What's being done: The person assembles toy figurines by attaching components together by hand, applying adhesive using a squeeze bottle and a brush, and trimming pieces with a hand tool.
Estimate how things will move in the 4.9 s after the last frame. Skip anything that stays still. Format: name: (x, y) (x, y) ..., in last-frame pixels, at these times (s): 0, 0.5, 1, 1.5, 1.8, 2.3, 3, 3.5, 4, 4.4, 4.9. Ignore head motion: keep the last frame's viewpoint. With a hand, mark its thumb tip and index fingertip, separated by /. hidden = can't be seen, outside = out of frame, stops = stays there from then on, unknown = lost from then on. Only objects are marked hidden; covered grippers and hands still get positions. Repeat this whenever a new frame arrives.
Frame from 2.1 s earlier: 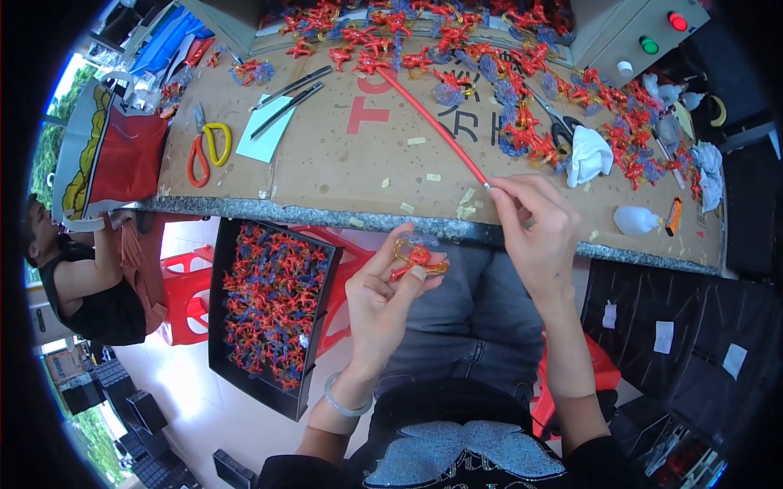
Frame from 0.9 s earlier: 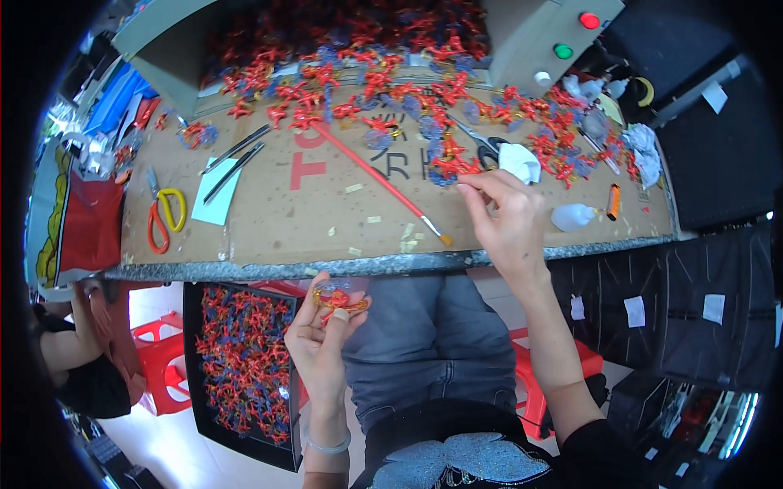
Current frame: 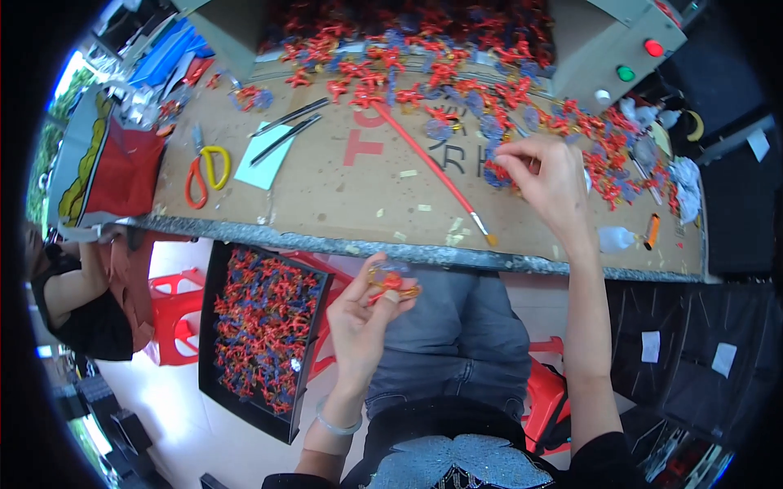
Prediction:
red toy figurine with amber ring and blue base: (393, 281) (365, 285) (336, 282) (424, 274) (449, 281) (452, 283) (448, 290) (454, 294) (450, 281) stops
slim metal utility knife: (290, 117) (290, 117) (307, 91) (498, 307) (507, 310) (503, 307) (503, 298) stops
left hand: (394, 290)/(383, 254) (365, 295)/(350, 258) (337, 291)/(323, 258) (422, 286)/(409, 243) (449, 293)/(438, 247) (452, 295)/(443, 249) (446, 304)/(450, 260) (449, 310)/(457, 262) (447, 297)/(446, 249) stops
right hand: (517, 159)/(514, 155) (325, 111)/(323, 107) (312, 98)/(308, 88) (488, 309)/(485, 281) (500, 313)/(501, 288) (497, 311)/(499, 289) (510, 307)/(513, 291) (521, 305)/(522, 295) (508, 307)/(509, 282) stops

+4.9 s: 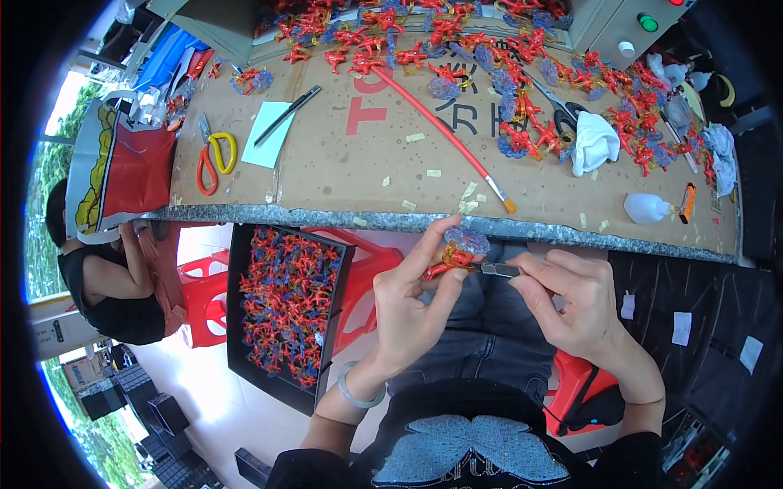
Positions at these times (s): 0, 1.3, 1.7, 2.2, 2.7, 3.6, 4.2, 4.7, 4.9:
red toy figurine with amber ring and blue base: (460, 252) (456, 259) (457, 260) (459, 269) (463, 267) (466, 268) (466, 262) (468, 257) (468, 250)
left hand: (456, 271)/(449, 214) (448, 276)/(456, 220) (449, 279)/(459, 224) (451, 285)/(465, 227) (447, 282)/(466, 235) (456, 284)/(476, 238) (462, 276)/(475, 232) (465, 272)/(471, 221) (465, 266)/(467, 215)
right hand: (522, 283)/(522, 260) (530, 277)/(533, 256) (534, 272)/(550, 274) (538, 282)/(542, 274) (532, 284)/(531, 271) (520, 286)/(519, 269) (515, 288)/(517, 265) (506, 285)/(507, 265) (509, 283)/(509, 267)

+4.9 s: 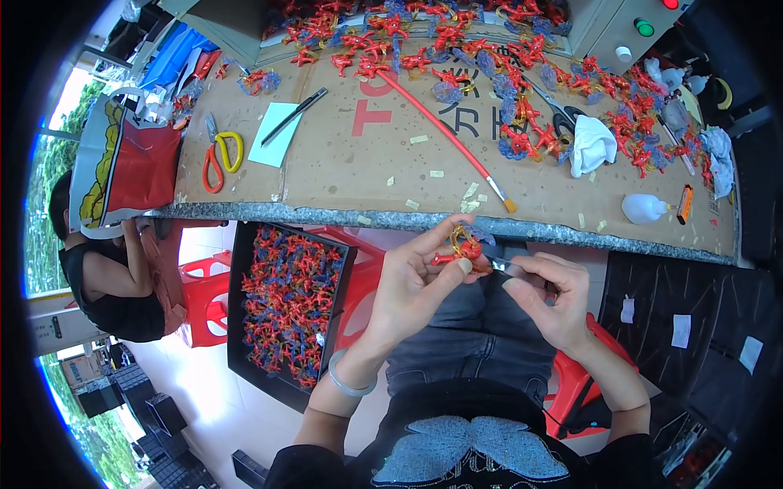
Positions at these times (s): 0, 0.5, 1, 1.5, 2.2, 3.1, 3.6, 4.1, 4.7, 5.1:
red toy figurine with amber ring and blue base: (470, 248) (478, 250) (485, 255) (483, 255) (481, 254) (396, 241) (352, 251) (383, 251) (473, 250) (485, 249)
slim metal utility knife: (524, 275) (492, 287) (495, 288) (504, 291) (495, 291) (529, 197) (383, 127) (355, 143) (371, 139) (371, 139)
left hand: (466, 263)/(468, 214) (478, 267)/(476, 215) (484, 274)/(481, 218) (479, 271)/(478, 217) (480, 271)/(473, 219) (402, 252)/(382, 210) (351, 259)/(341, 224) (385, 259)/(375, 216) (474, 263)/(468, 215) (484, 265)/(477, 214)
right hand: (509, 281)/(510, 265) (496, 280)/(502, 255) (490, 277)/(505, 259) (500, 271)/(508, 259) (497, 266)/(504, 255) (499, 214)/(495, 214) (385, 152)/(400, 149) (404, 143)/(387, 115) (579, 244)/(574, 231) (606, 251)/(608, 235)

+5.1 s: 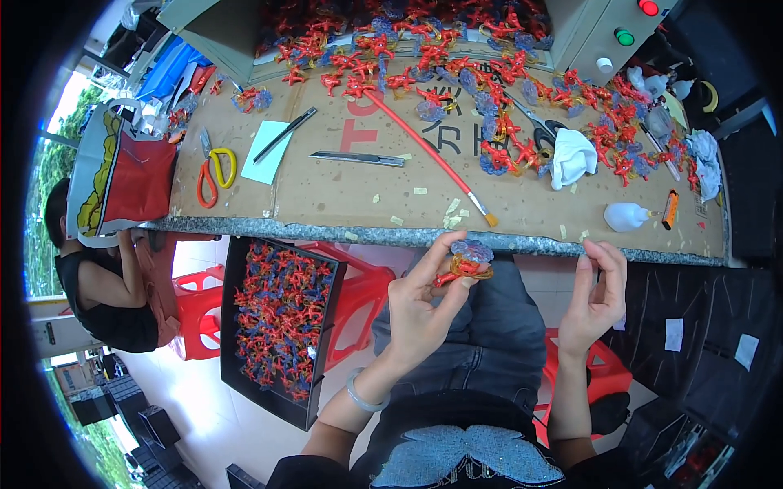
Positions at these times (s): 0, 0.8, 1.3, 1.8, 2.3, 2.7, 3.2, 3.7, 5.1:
red toy figurine with amber ring and blue base: (467, 262) (459, 261) (460, 256) (463, 258) (464, 262) (466, 263) (462, 260) (454, 253) (467, 249)
white glue squeeze bottle: (625, 216) (624, 214) (592, 259) (562, 286) (559, 292) (556, 293) (582, 288) (626, 214) (623, 214)
left hand: (467, 277)/(459, 228) (460, 274)/(452, 226) (462, 266)/(452, 220) (464, 271)/(453, 222) (463, 275)/(456, 225) (464, 276)/(457, 227) (464, 271)/(456, 223) (455, 264)/(444, 216) (464, 260)/(451, 228)
right hand: (588, 260)/(589, 244) (609, 215)/(635, 207) (589, 272)/(590, 233) (557, 302)/(560, 265) (541, 306)/(556, 274) (537, 307)/(553, 274) (582, 303)/(589, 261) (613, 214)/(625, 195) (490, 258)/(490, 243)

